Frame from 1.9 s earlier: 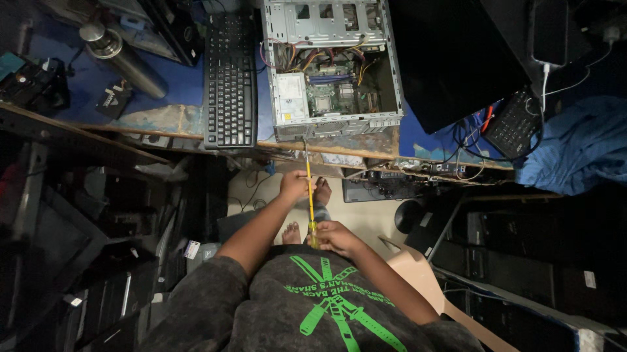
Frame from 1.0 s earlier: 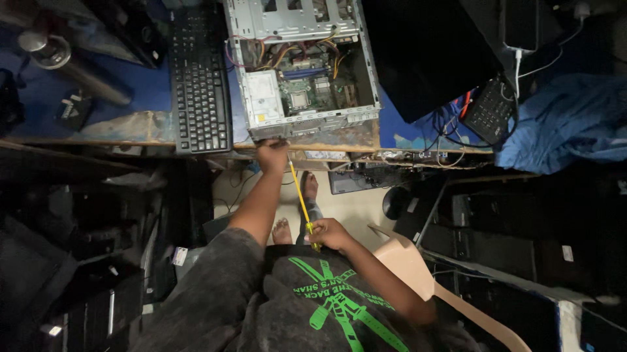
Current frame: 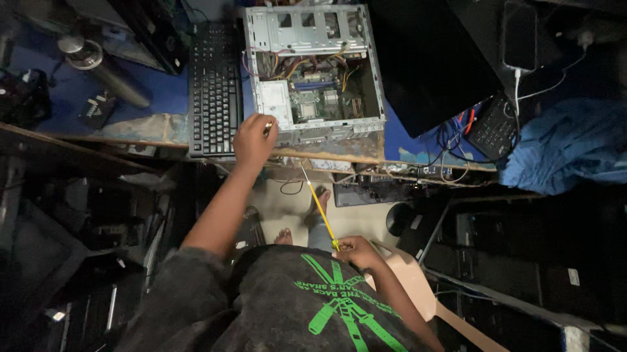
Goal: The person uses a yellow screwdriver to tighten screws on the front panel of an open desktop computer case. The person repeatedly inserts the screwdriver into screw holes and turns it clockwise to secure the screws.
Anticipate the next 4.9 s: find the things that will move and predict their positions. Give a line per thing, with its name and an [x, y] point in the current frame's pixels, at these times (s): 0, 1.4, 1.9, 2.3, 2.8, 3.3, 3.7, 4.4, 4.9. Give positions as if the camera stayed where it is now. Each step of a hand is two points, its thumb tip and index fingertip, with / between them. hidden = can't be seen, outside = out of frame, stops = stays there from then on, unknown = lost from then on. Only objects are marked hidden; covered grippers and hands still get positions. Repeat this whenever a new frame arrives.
long yellow screwdriver: [321, 212] [289, 206] [282, 207] stops
left hand: [274, 126]/[273, 123] [286, 196]/[287, 191] [279, 197]/[279, 192] [279, 197]/[277, 193] [278, 197]/[276, 192] [278, 196]/[276, 192] [275, 193]/[276, 193] [277, 192]/[279, 195] [279, 189]/[283, 187]
right hand: [335, 256]/[333, 251] [295, 242]/[295, 233] [288, 244]/[284, 235] [288, 244]/[282, 236] [288, 244]/[282, 237] [287, 244]/[282, 236] [283, 243]/[283, 234] [279, 240]/[289, 235] [281, 238]/[283, 230]

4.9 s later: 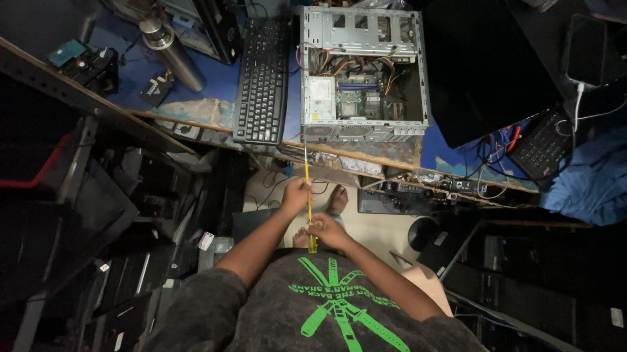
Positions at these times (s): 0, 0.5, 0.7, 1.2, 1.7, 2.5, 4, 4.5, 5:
long yellow screwdriver: [310, 198] [308, 198] [308, 198] [308, 197] [310, 198] [310, 199] [308, 200] [322, 210] [306, 226]
left hand: [310, 183]/[313, 182] [309, 181]/[313, 181] [311, 186]/[310, 187] [311, 186]/[312, 189] [310, 189]/[311, 189] [313, 192]/[312, 191] [303, 164]/[307, 163] [284, 179]/[288, 175] [272, 206]/[276, 210]
right hand: [306, 229]/[308, 222] [307, 235]/[301, 233] [306, 235]/[304, 234] [304, 235]/[304, 234] [306, 236]/[308, 232] [305, 235]/[303, 235] [308, 229]/[308, 225] [343, 238]/[341, 232] [344, 248]/[337, 237]

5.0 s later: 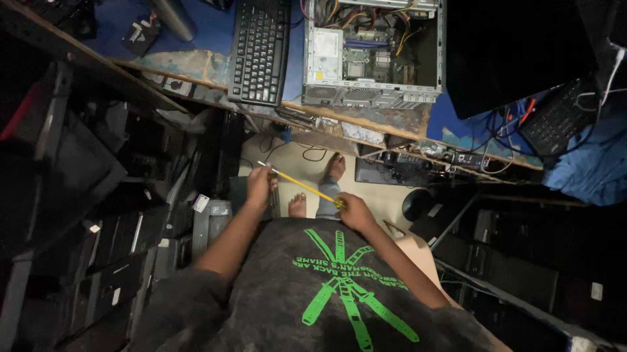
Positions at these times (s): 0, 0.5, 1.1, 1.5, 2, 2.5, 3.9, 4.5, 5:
long yellow screwdriver: [305, 187] [313, 191] [370, 167] [467, 118] [452, 93] [446, 85] [445, 79] [466, 63] [429, 95]
small metal screw: hidden hidden hidden hidden hidden hidden hidden [346, 6] [361, 66]
left hand: [270, 165]/[273, 170] [284, 181]/[291, 182] [339, 164]/[345, 159] [356, 131]/[359, 129] [339, 121]/[340, 118] [314, 116]/[314, 112] [328, 13]/[329, 9] [337, 9]/[345, 7] [355, 66]/[363, 66]
right hand: [343, 210]/[337, 199] [352, 203]/[346, 195] [401, 175]/[400, 169] [460, 155]/[463, 151] [450, 121]/[454, 113] [441, 102]/[449, 93] [438, 114]/[449, 105] [452, 103]/[461, 97] [434, 138]/[439, 128]

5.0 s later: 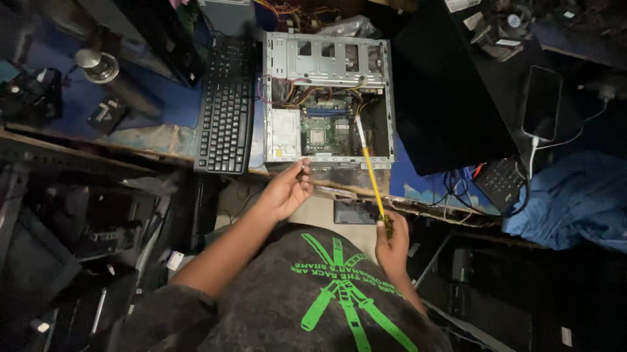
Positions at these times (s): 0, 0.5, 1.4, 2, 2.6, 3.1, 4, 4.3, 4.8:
long yellow screwdriver: [373, 180] [386, 223] [380, 242] [377, 244] [380, 248] [348, 241] [309, 233] stops
small metal screw: [305, 161] [323, 192] [324, 191] [331, 193] [335, 205] [312, 198] [299, 177] stops
left hand: [299, 162]/[307, 161] [316, 199]/[319, 189] [317, 196]/[321, 187] [326, 198]/[329, 186] [330, 207]/[334, 197] [306, 200]/[312, 193] [299, 178]/[301, 175] stops
right hand: [381, 222]/[385, 212] [403, 267]/[403, 255] [405, 285]/[406, 273] [404, 284]/[406, 272] [408, 282]/[407, 275] [372, 274]/[365, 272] [316, 267]/[312, 267] stops

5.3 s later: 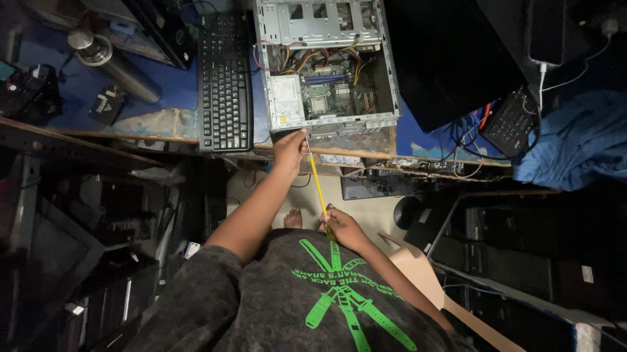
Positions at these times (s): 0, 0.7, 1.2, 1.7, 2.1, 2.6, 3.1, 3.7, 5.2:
left hand: [304, 132]/[306, 133] [307, 151]/[313, 154] [316, 166]/[316, 171] [311, 175]/[319, 179] [316, 173]/[316, 178] [320, 174]/[320, 177] [320, 175]/[319, 175] [322, 175]/[320, 178] [316, 182]/[319, 179]
right hand: [326, 219]/[322, 222] [326, 227]/[322, 222] [321, 232]/[319, 225] [327, 229]/[316, 222] [324, 231]/[322, 228] [325, 229]/[322, 228] [326, 230]/[325, 228] [327, 234]/[322, 228] [334, 229]/[326, 225]

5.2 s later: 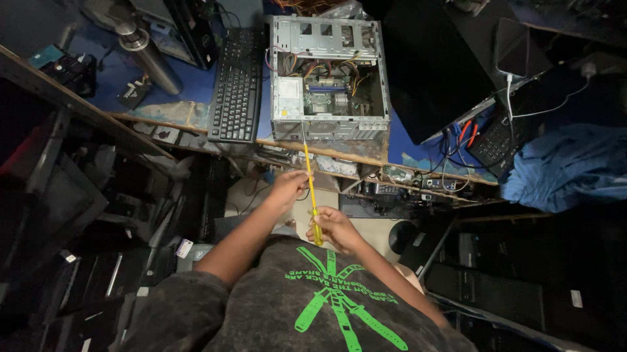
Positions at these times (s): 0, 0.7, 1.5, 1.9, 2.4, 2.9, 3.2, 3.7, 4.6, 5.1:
long yellow screwdriver: [312, 185] [334, 202] [340, 220] [338, 221] [336, 223] [314, 207] [304, 199] [291, 188] [290, 185] [283, 188]
small metal screw: hidden [290, 165] [299, 159] [297, 159] [297, 161] [288, 151] [285, 143] [277, 134] stops
left hand: [306, 175]/[310, 174] [285, 165]/[292, 164] [294, 160]/[296, 151] [293, 164]/[295, 153] [292, 164]/[293, 156] [283, 153]/[286, 149] [283, 144]/[284, 144] [275, 134]/[278, 133] [276, 128]/[277, 129] [273, 137]/[278, 138]
right hand: [318, 217]/[311, 214] [353, 239]/[345, 230] [370, 266]/[363, 250] [368, 268]/[360, 253] [360, 261]/[354, 256] [331, 245]/[325, 244] [314, 233]/[310, 233] [296, 221]/[293, 222] [295, 216]/[291, 216] [287, 221]/[279, 222]

